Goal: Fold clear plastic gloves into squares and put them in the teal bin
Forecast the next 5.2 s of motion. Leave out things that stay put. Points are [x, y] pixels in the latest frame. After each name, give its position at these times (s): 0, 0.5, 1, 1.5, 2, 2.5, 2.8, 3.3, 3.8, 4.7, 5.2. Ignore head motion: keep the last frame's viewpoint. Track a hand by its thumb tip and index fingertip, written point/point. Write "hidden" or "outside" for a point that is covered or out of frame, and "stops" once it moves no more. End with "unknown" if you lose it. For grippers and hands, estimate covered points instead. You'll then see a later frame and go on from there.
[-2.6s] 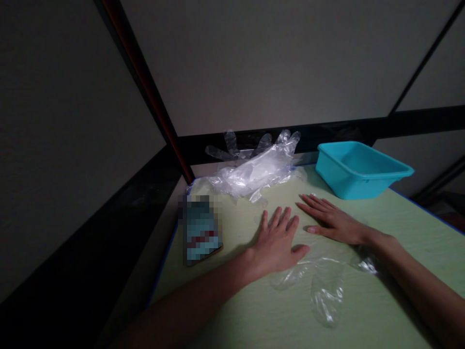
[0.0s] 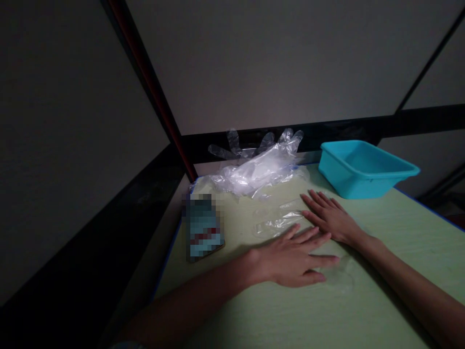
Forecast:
left hand: [328, 281]/[340, 261] [326, 296]/[339, 291] [328, 298]/[329, 302] [349, 330]/[360, 282] [340, 326]/[356, 283] [341, 329]/[355, 285] [341, 328]/[353, 288] [338, 335]/[345, 294] [341, 284]/[328, 261] [282, 219]/[277, 200] [283, 219]/[272, 199]
right hand: [305, 215]/[303, 196] [305, 212]/[301, 195] [299, 207]/[296, 191] [306, 204]/[299, 193] [298, 228]/[286, 208] [305, 219]/[296, 197] [312, 209]/[305, 190] [315, 205]/[310, 188] [310, 206]/[301, 193] [284, 228]/[278, 206] [308, 214]/[307, 195]

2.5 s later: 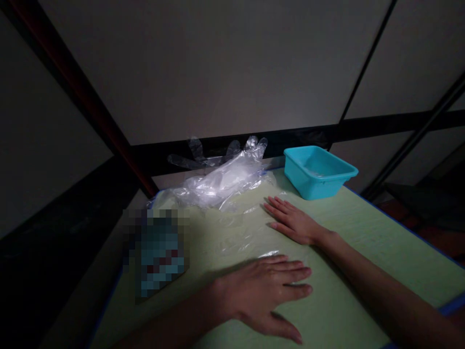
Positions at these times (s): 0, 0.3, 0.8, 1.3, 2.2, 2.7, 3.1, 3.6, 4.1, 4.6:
clear plastic glove: [272, 238] [272, 237] [272, 238] [272, 240] [274, 248] stops
left hand: [304, 343]/[315, 290] [303, 342]/[314, 294] outside/[308, 301] [301, 295]/[291, 271] [252, 229]/[246, 210] [252, 229]/[241, 209] [252, 230]/[240, 209] [242, 222]/[237, 207] stops
right hand: [272, 227]/[263, 206] [279, 216]/[272, 197] [282, 211]/[277, 195] [276, 213]/[269, 201] [252, 240]/[246, 216] [275, 222]/[275, 201] [260, 227]/[259, 204] [252, 236]/[249, 212] [275, 221]/[275, 201] [249, 240]/[245, 216]

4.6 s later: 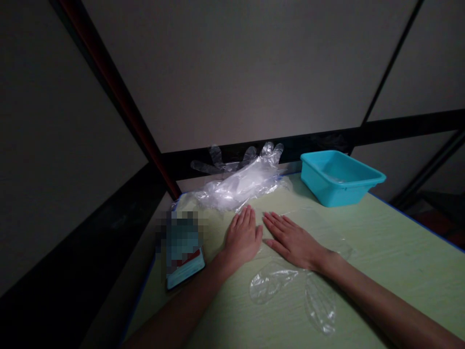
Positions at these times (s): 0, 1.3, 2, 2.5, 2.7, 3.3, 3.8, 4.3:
clear plastic glove: [291, 255] [290, 251] [290, 253] [290, 253] [292, 249] [291, 247] stops
right hand: [267, 243]/[262, 219] [299, 224]/[298, 205] [284, 237]/[278, 214] [290, 232]/[285, 211] [291, 231]/[286, 210] [291, 229]/[285, 209] [296, 223]/[288, 204] [293, 237]/[284, 214]

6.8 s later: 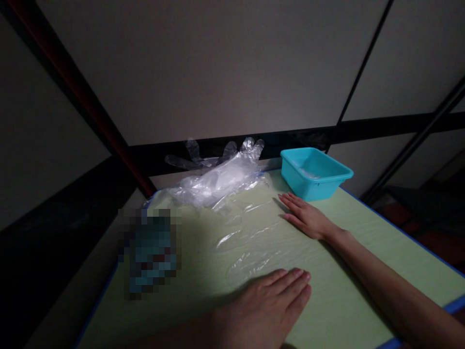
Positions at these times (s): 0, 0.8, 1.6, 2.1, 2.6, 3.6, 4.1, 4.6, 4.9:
left hand: outside/[314, 289] outside/[313, 292] [252, 258]/[243, 231] [254, 261]/[243, 231] unknown
right hand: [285, 218]/[278, 198] [265, 233]/[261, 209] [265, 234]/[263, 210] [261, 232]/[258, 210] [248, 251]/[244, 223] [282, 215]/[281, 200] [264, 230]/[261, 209] unknown

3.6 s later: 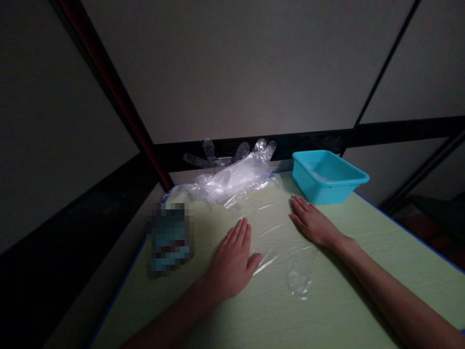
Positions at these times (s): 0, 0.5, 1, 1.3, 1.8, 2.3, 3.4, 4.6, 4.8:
clear plastic glove: [276, 243] [277, 244] [278, 246] [279, 246] [280, 246] [280, 245] [290, 252] [285, 246] [285, 246]
left hand: [261, 256]/[252, 228] [260, 257]/[252, 228] [248, 239]/[245, 215] [251, 242]/[246, 220] [252, 244]/[245, 221] [251, 240]/[243, 215] [253, 243]/[247, 221] [269, 266]/[260, 231] [268, 268]/[260, 232]
right hand: [291, 216]/[291, 201] [272, 229]/[271, 208] unknown

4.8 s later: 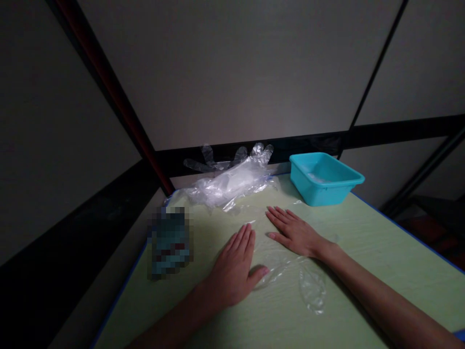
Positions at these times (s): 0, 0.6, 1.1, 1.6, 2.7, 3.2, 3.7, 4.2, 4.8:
clear plastic glove: [282, 248] [280, 249] [278, 250] [278, 249] [273, 245] [274, 244] [274, 246] [275, 244] [288, 240]
left hand: [266, 270]/[257, 234] [257, 280]/[252, 235] [256, 282]/[264, 237] outside/[319, 308] outside/[318, 317] [304, 334]/[303, 320] [304, 315]/[305, 324] [290, 296]/[303, 301] [266, 237]/[274, 239]
right hand: [270, 237]/[265, 213] [274, 230]/[272, 209] [282, 223]/[280, 206] [266, 253]/[256, 229] [296, 212]/[291, 209] [338, 242]/[331, 243] [341, 246]/[333, 248] [339, 245]/[330, 245] [347, 226]/[340, 227]

